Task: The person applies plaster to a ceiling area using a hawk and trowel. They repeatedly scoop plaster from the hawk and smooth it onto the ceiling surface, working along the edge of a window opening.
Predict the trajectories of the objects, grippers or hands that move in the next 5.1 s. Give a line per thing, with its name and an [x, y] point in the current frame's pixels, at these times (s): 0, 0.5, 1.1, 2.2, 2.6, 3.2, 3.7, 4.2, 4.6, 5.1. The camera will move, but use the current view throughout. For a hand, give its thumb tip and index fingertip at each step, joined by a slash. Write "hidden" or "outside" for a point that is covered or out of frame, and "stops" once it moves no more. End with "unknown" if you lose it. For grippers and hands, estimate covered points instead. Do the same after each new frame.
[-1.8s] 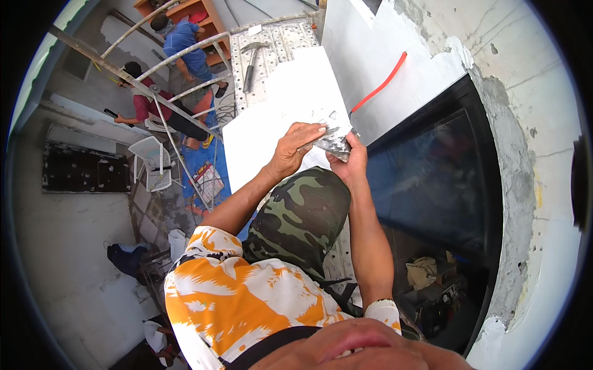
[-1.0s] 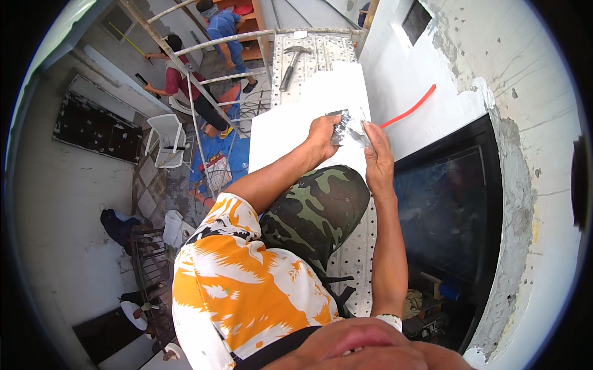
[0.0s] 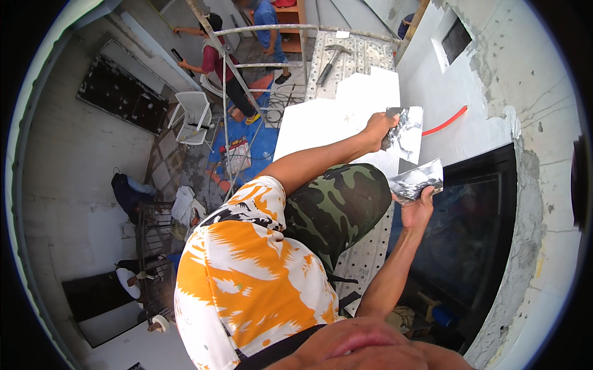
wide steel plastering blade: [404, 133] [404, 138] [496, 139] [494, 151] [493, 153] [476, 129] hidden hidden [556, 265] [524, 290]
smaller steel plastering blade: [416, 181] [411, 171] [425, 190] [422, 201] [426, 203] [440, 230] [484, 315] [463, 316] [462, 310] [505, 330]
left hand: [399, 116]/[401, 121] [395, 121]/[401, 125] [486, 112]/[491, 115] [483, 132]/[489, 133] [482, 135]/[487, 136] [473, 117]/[481, 125] unknown
right hand: [433, 187]/[423, 171] [420, 176]/[424, 163] [435, 191]/[438, 185] [434, 201]/[431, 207] [439, 203]/[435, 209] [445, 233]/[452, 228] [481, 320]/[489, 310] [466, 320]/[470, 311] [463, 314]/[466, 310] [496, 340]/[514, 327]

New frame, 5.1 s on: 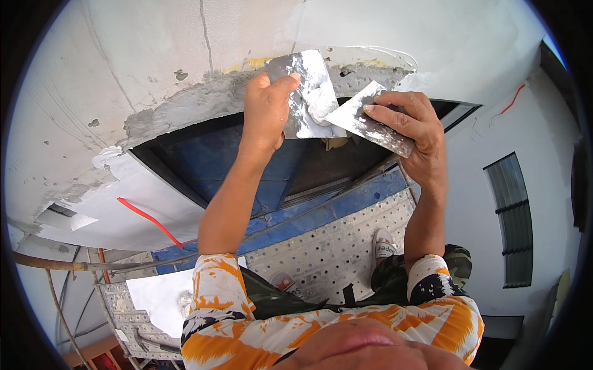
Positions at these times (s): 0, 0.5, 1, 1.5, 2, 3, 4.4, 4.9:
wide steel plastering blade: [305, 95] [281, 122] [226, 164] [218, 193] [236, 189] [224, 188] [219, 188] [217, 189]
smaller steel plastering blade: [371, 118] [342, 158] [375, 93] [357, 72] [337, 92] [276, 189] [319, 93] [321, 55]
left hand: [295, 71]/[298, 79] [268, 105]/[273, 107] [199, 145]/[211, 137] [191, 190]/[195, 173] [209, 186]/[213, 168] [203, 176]/[214, 172] [181, 190]/[190, 169] [179, 191]/[187, 170]
right hand: [384, 125]/[369, 108] [354, 161]/[337, 153] [369, 100]/[374, 91] [348, 94]/[354, 72] [339, 104]/[336, 84] [303, 185]/[277, 194] [327, 101]/[320, 81] [305, 78]/[322, 53]

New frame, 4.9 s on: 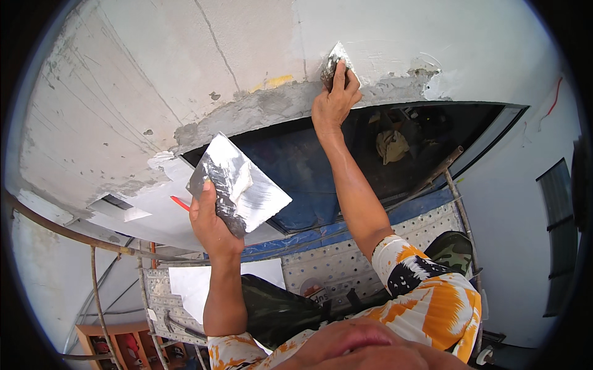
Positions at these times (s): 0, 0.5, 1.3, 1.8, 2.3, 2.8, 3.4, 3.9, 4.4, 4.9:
wide steel plastering blade: [236, 185] [229, 189] [236, 183] [239, 181] [236, 181] [233, 183] [245, 179] [281, 174] [358, 186] [381, 200]
smaller steel plastering blade: [339, 68] [340, 78] [285, 96] [347, 104] [284, 91] [438, 74] [311, 89] [324, 163] [358, 189] [364, 155]
left hand: [205, 183]/[215, 170] [198, 187]/[208, 173] [208, 181]/[216, 169] [210, 179]/[218, 165] [209, 179]/[214, 167] [204, 178]/[212, 167] [218, 174]/[226, 162] [252, 167]/[263, 158] [356, 224]/[359, 190] [372, 227]/[384, 203]
right hand: [329, 91]/[339, 65] [342, 92]/[327, 74] [285, 117]/[276, 91] [348, 117]/[346, 97] [283, 113]/[278, 85] [433, 79]/[442, 68] [306, 107]/[306, 86] [336, 170]/[319, 159] [357, 177]/[340, 174] [379, 178]/[365, 172]

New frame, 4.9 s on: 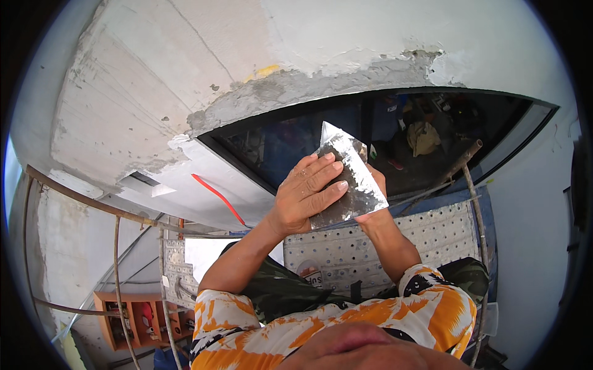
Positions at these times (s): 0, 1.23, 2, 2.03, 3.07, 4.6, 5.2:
wide steel plastering blade: [346, 181] [242, 158] [240, 158] [234, 157] [278, 156] [268, 161] [280, 150]
smaller steel plastering blade: [341, 137] [313, 163] [301, 184] [305, 178] [410, 51] [446, 60] [329, 103]
left hand: [338, 208]/[345, 183] [219, 161]/[228, 151] [217, 161]/[226, 151] [213, 165]/[222, 152] [265, 171]/[265, 153] [242, 155]/[251, 143] [259, 145]/[270, 139]
right hand: [357, 160]/[342, 153] [334, 166]/[307, 156] [326, 182]/[299, 184] [325, 178]/[305, 173] [402, 65]/[417, 62] [434, 68]/[447, 64] [328, 129]/[321, 106]

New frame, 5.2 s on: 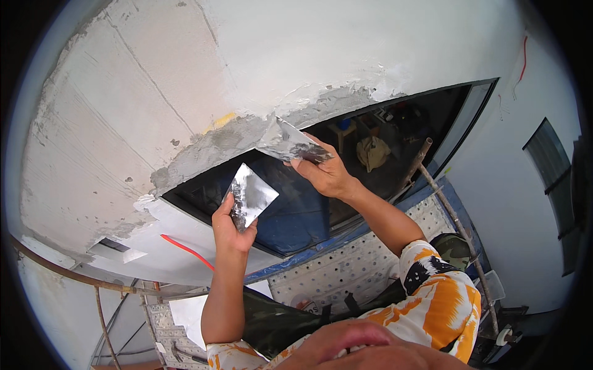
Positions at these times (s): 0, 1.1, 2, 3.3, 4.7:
wide steel plastering blade: [249, 195] [279, 202] [271, 214] [255, 223] [231, 207]
smaller steel plastering blade: [290, 142] [385, 70] [337, 86] [386, 80] [273, 205]
left hand: [228, 194]/[237, 187] [270, 213]/[269, 200] [265, 225]/[262, 210] [245, 235]/[245, 217] [236, 228]/[228, 202]
right hand: [294, 166]/[284, 146] [377, 83]/[387, 74] [337, 114]/[343, 91] [378, 93]/[388, 76] [287, 188]/[272, 191]

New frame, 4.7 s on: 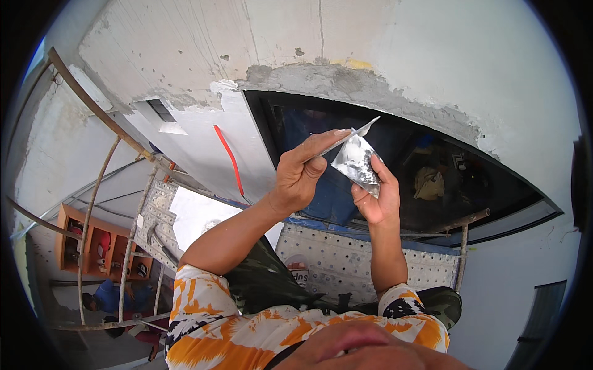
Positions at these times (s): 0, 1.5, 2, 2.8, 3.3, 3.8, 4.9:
wide steel plastering blade: [345, 139] [215, 248] [215, 245] [222, 250] [215, 244] [213, 266] [216, 198]
smaller steel plastering blade: [358, 165] [394, 157] [393, 158] [393, 161] [383, 163] [336, 172] [246, 180]
left hand: [334, 161]/[345, 133] [215, 264]/[217, 256] [217, 261]/[215, 255] [222, 261]/[223, 252] [218, 259]/[220, 251] [211, 273]/[208, 269] [217, 211]/[217, 198]
right hand: [380, 159]/[365, 152] [401, 154]/[388, 151] [400, 156]/[389, 153] [399, 158]/[389, 156] [390, 161]/[383, 159] [344, 165]/[337, 162] [245, 166]/[237, 165]

